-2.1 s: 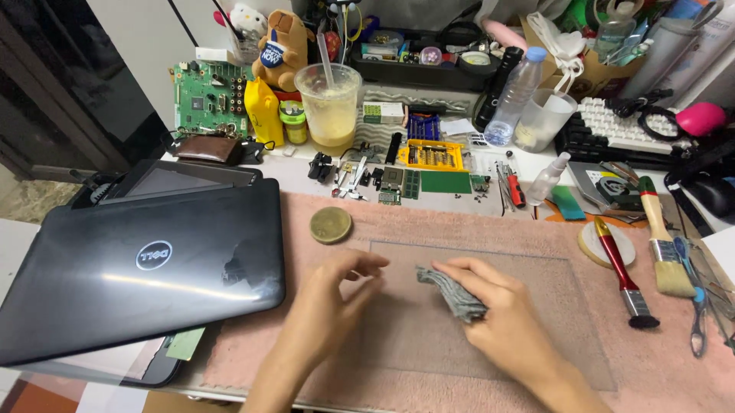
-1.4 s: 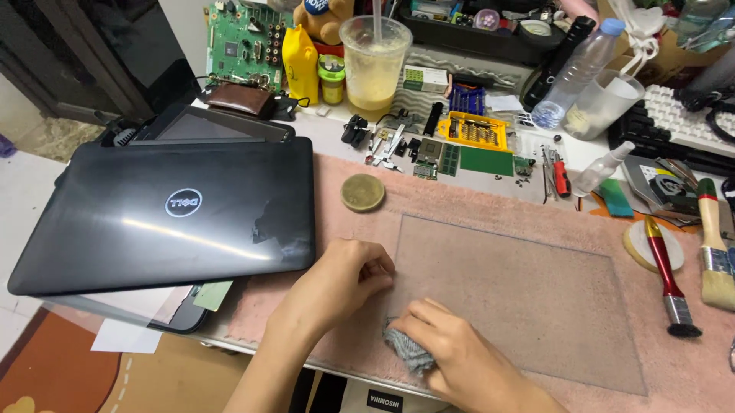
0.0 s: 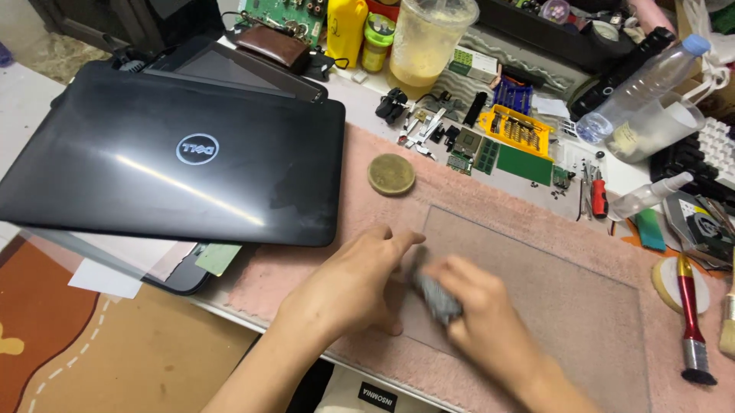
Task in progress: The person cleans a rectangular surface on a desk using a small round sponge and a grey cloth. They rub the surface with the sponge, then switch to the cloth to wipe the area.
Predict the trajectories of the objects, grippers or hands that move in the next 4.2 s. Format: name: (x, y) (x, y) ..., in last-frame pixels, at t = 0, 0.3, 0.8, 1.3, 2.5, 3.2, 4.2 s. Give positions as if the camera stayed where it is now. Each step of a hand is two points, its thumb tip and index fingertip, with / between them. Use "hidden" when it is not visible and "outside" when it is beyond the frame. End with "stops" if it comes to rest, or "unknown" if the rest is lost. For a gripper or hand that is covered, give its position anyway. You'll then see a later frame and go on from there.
grey cloth: (436, 297) (451, 210) (431, 340) (453, 269) (462, 222) (469, 332) (478, 384)
left hand: (390, 340)/(420, 240) (391, 339)/(419, 233) (387, 339)/(427, 250) (404, 342)/(440, 243) (395, 337)/(437, 252) (431, 345)/(453, 275) (445, 351)/(460, 264)
right hand: (453, 306)/(417, 279) (473, 228)/(437, 194) (459, 359)/(417, 313) (473, 281)/(440, 253) (476, 238)/(456, 208) (492, 345)/(460, 317) (477, 390)/(460, 356)

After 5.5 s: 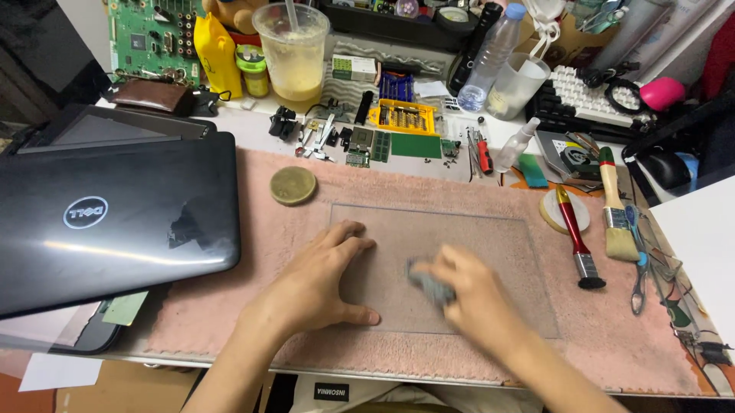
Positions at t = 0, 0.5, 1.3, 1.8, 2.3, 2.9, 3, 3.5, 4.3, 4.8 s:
grey cloth: (430, 283) (432, 261) (424, 210) (420, 211) (444, 334) (443, 213) (444, 224) (469, 329) (487, 320) (478, 233)
left hand: (370, 328)/(370, 245) (371, 327)/(367, 242) (361, 322)/(357, 228) (420, 324)/(402, 220) (416, 324)/(398, 221) (417, 326)/(398, 221) (417, 325)/(397, 221) (414, 327)/(413, 234) stops
right hand: (442, 290)/(412, 273) (445, 270)/(415, 251) (439, 216)/(411, 196) (443, 224)/(409, 197) (457, 348)/(429, 312) (464, 227)/(431, 203) (465, 239)/(433, 212) (470, 340)/(452, 312) (507, 334)/(467, 305) (486, 244)/(464, 223)

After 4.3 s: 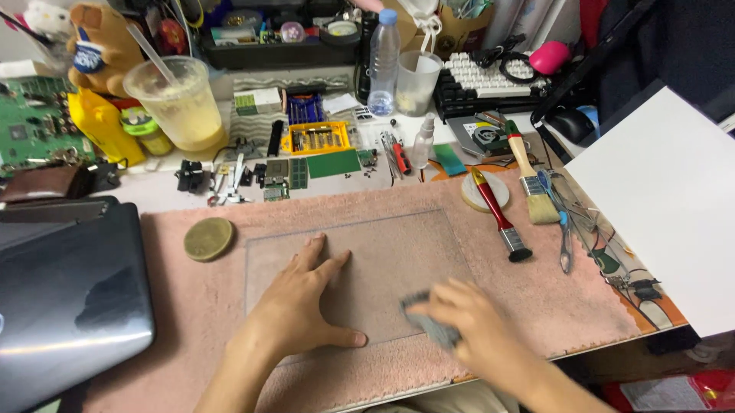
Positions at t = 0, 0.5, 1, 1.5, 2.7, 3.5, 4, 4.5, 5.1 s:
grey cloth: (431, 319) (408, 234) (456, 324) (423, 229) (435, 206) (270, 238) (293, 239) (451, 225) (241, 272)
left hand: (358, 349)/(344, 253) (361, 348)/(344, 254) (360, 353)/(345, 256) (363, 354)/(346, 255) (357, 350)/(341, 254) (256, 289)/(254, 298) (260, 289)/(252, 298) (262, 300)/(260, 298) (257, 299)/(261, 299)
right hand: (453, 327)/(408, 310) (419, 241)/(392, 228) (460, 329)/(426, 309) (427, 236)/(404, 223) (437, 212)/(420, 200) (304, 226)/(254, 240) (332, 235)/(287, 247) (482, 229)/(446, 235) (286, 258)/(238, 274)

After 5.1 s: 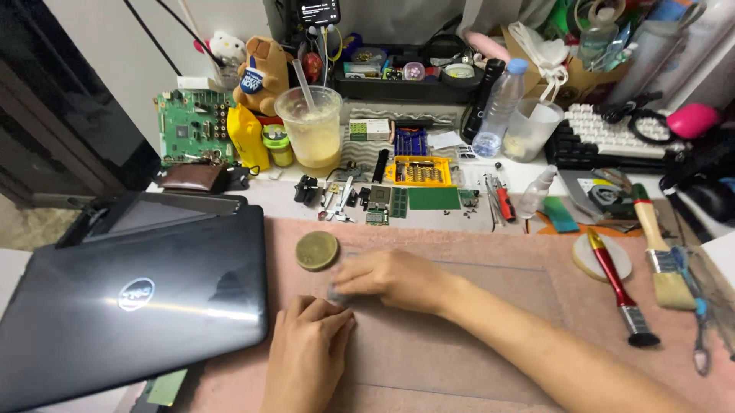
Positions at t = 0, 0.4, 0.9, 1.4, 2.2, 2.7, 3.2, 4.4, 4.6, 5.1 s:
grey cloth: (340, 291) (427, 297) (570, 313) (341, 309) (575, 327) (572, 337) (569, 348) (600, 385) (616, 381) (456, 306)
left hand: (351, 321)/(353, 321) (353, 323)/(352, 318) (348, 330)/(350, 326) (367, 360)/(358, 372) (352, 346)/(344, 358) (367, 384)/(360, 276) (361, 374)/(359, 292) (361, 322)/(351, 284) (359, 314)/(354, 303) (456, 370)/(441, 323)
right hand: (381, 286)/(338, 293) (467, 305)/(424, 310) (611, 318)/(554, 317) (367, 312)/(334, 314) (611, 327)/(565, 332) (372, 330)/(334, 345) (606, 363)/(565, 371) (634, 405)/(591, 407) (655, 391)/(592, 374) (471, 321)/(475, 283)

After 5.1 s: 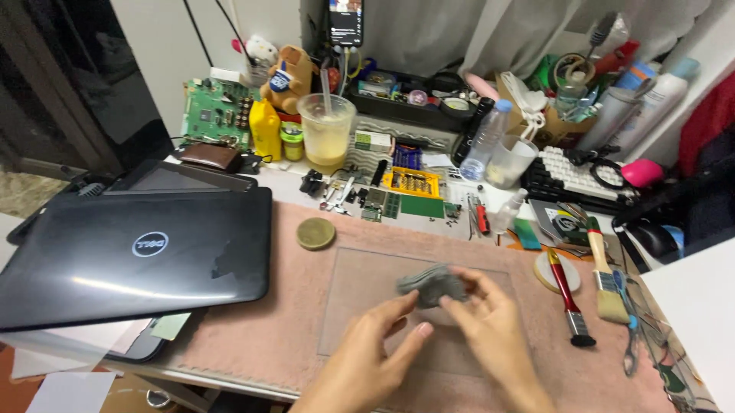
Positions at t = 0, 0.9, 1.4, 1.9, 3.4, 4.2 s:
grey cloth: (432, 286) (385, 290) (380, 276) (346, 250) (343, 290) (347, 261)
left hand: (426, 329)/(418, 297) (398, 309)/(373, 259) (367, 304)/(359, 277) (335, 323)/(331, 313) (336, 333)/(328, 237) (335, 334)/(321, 235)
right hand: (442, 302)/(449, 272) (402, 316)/(398, 309) (378, 291)/(371, 270) (343, 252)/(341, 247) (352, 296)/(348, 291) (356, 269)/(345, 258)

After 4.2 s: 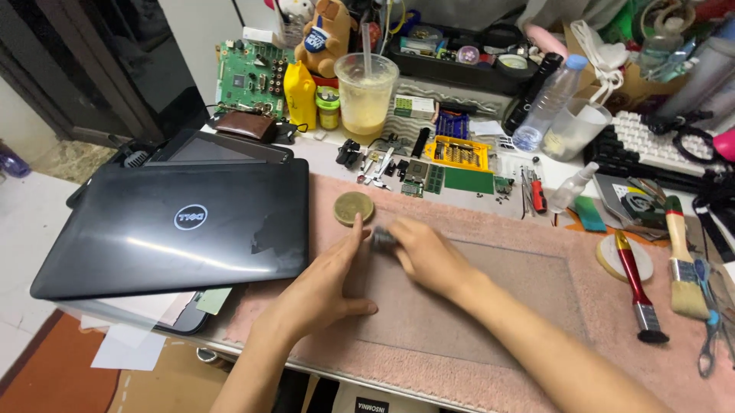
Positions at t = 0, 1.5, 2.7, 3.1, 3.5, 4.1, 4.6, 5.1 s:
grey cloth: (385, 240) (375, 287) (390, 280) (396, 235) (405, 345) (415, 230) (414, 240) (416, 338)
left hand: (373, 317)/(358, 213) (342, 354)/(382, 251) (354, 354)/(379, 248) (357, 346)/(377, 244) (358, 347)/(378, 243) (361, 347)/(378, 245) (391, 281)/(397, 256) (394, 279)/(401, 259)
right hand: (395, 248)/(383, 236) (390, 309)/(380, 299) (411, 292)/(393, 275) (409, 243)/(397, 234) (427, 349)/(411, 342) (431, 237)/(417, 225) (429, 251)/(415, 237) (444, 346)/(421, 324)

